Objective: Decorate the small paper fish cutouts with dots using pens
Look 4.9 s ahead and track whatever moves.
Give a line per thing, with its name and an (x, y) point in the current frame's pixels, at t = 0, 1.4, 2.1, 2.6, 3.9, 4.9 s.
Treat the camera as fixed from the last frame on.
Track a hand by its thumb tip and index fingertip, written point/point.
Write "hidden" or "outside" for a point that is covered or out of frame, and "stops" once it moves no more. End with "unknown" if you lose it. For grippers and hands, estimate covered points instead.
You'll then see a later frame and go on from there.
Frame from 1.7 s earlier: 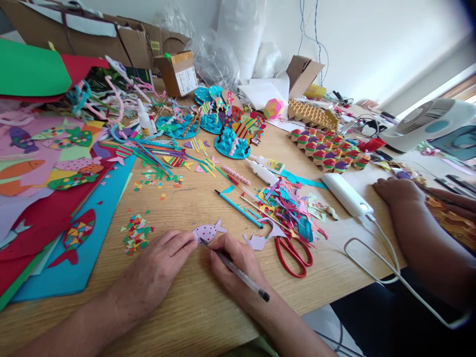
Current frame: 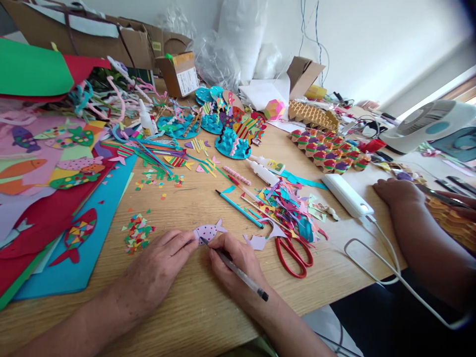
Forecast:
clear pen with black cap: (234, 269) (234, 268) (233, 268) (235, 268) (254, 242) (221, 215)
left hand: (179, 248)/(200, 243) (178, 250)/(200, 244) (177, 250)/(200, 243) (185, 249)/(199, 244) (182, 245)/(192, 236) (192, 223)/(198, 222)
right hand: (215, 252)/(210, 253) (215, 252)/(211, 255) (216, 251)/(210, 254) (216, 250)/(210, 252) (256, 251)/(245, 238) (226, 228)/(223, 228)

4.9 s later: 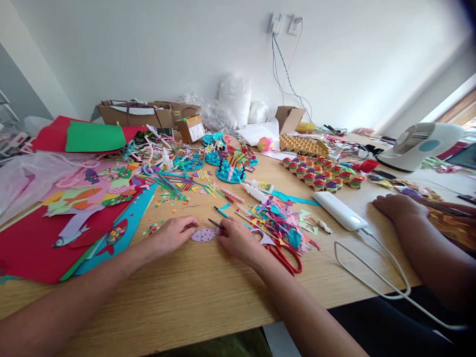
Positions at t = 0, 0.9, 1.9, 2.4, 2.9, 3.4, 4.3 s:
lilac dotted paper fish: (204, 235) (207, 236) (203, 235) (195, 243) (101, 214) (97, 231) (97, 231)
light blue outlined paper fish: (68, 238) (68, 238) (68, 238) (68, 238) (68, 238) (64, 237) (56, 236)
left hand: (194, 229)/(199, 230) (202, 235)/(201, 230) (203, 233)/(202, 227) (194, 239)/(193, 233) (102, 212)/(100, 210) (85, 217)/(84, 210) (76, 238)/(75, 231)

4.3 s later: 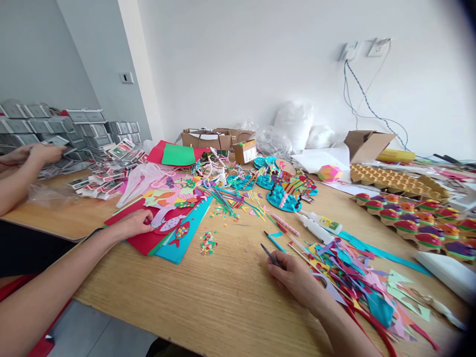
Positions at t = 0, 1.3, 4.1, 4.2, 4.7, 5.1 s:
light blue outlined paper fish: (147, 220) (190, 212) (239, 249) stops
orange paper fish: (165, 195) hidden hidden (162, 165) (231, 216) (242, 240)
left hand: (156, 226)/(156, 220) (191, 210)/(187, 210) unknown

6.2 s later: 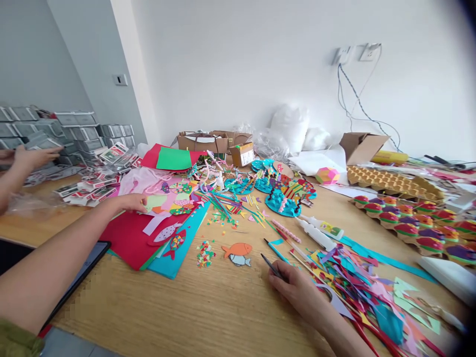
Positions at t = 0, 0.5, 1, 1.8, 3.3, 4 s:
clear pen with black cap: (272, 267) (272, 267) (272, 267) (291, 257) (273, 245) (264, 231)
light green paper fish: (150, 206) (168, 198) (190, 188) (233, 240) stops
right hand: (272, 277)/(274, 284) (272, 277)/(274, 284) (271, 278)/(272, 284) (281, 264)/(283, 271) (265, 263)/(257, 263) (262, 250)/(256, 250)

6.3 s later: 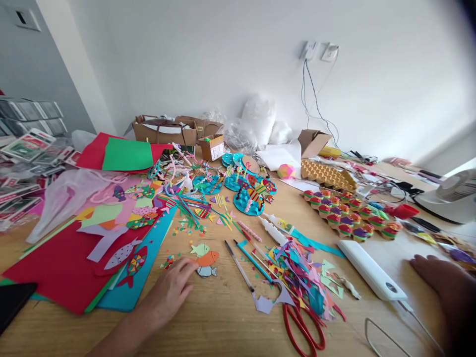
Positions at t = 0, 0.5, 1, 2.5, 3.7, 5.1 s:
light green paper fish: (200, 250) (200, 250) (200, 250) (199, 251) (205, 282) (212, 290)
left hand: (184, 284)/(202, 272) (186, 283)/(199, 260) (192, 278)/(192, 258) (195, 296)/(204, 272) (206, 267)/(205, 259) (202, 291)/(214, 296)

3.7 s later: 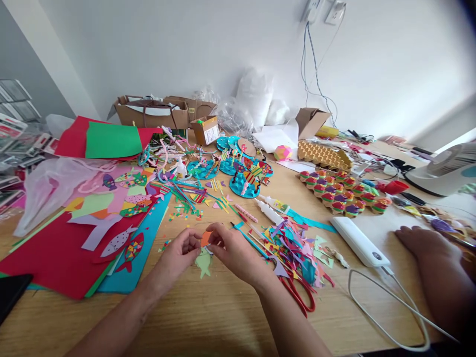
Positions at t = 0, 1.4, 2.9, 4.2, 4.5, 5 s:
light green paper fish: (203, 262) (211, 269) stops
turquoise pen: (251, 242) (247, 238) (242, 277) (249, 283) (251, 268) (257, 265)
left hand: (203, 249)/(202, 241) (201, 270)/(213, 274) (196, 280)/(210, 277) (196, 274)/(211, 277) stops
right hand: (211, 249)/(205, 239) (254, 231)/(252, 230) (219, 265)/(221, 265) (232, 258)/(226, 259) (242, 252)/(232, 250) (248, 245)/(240, 241)

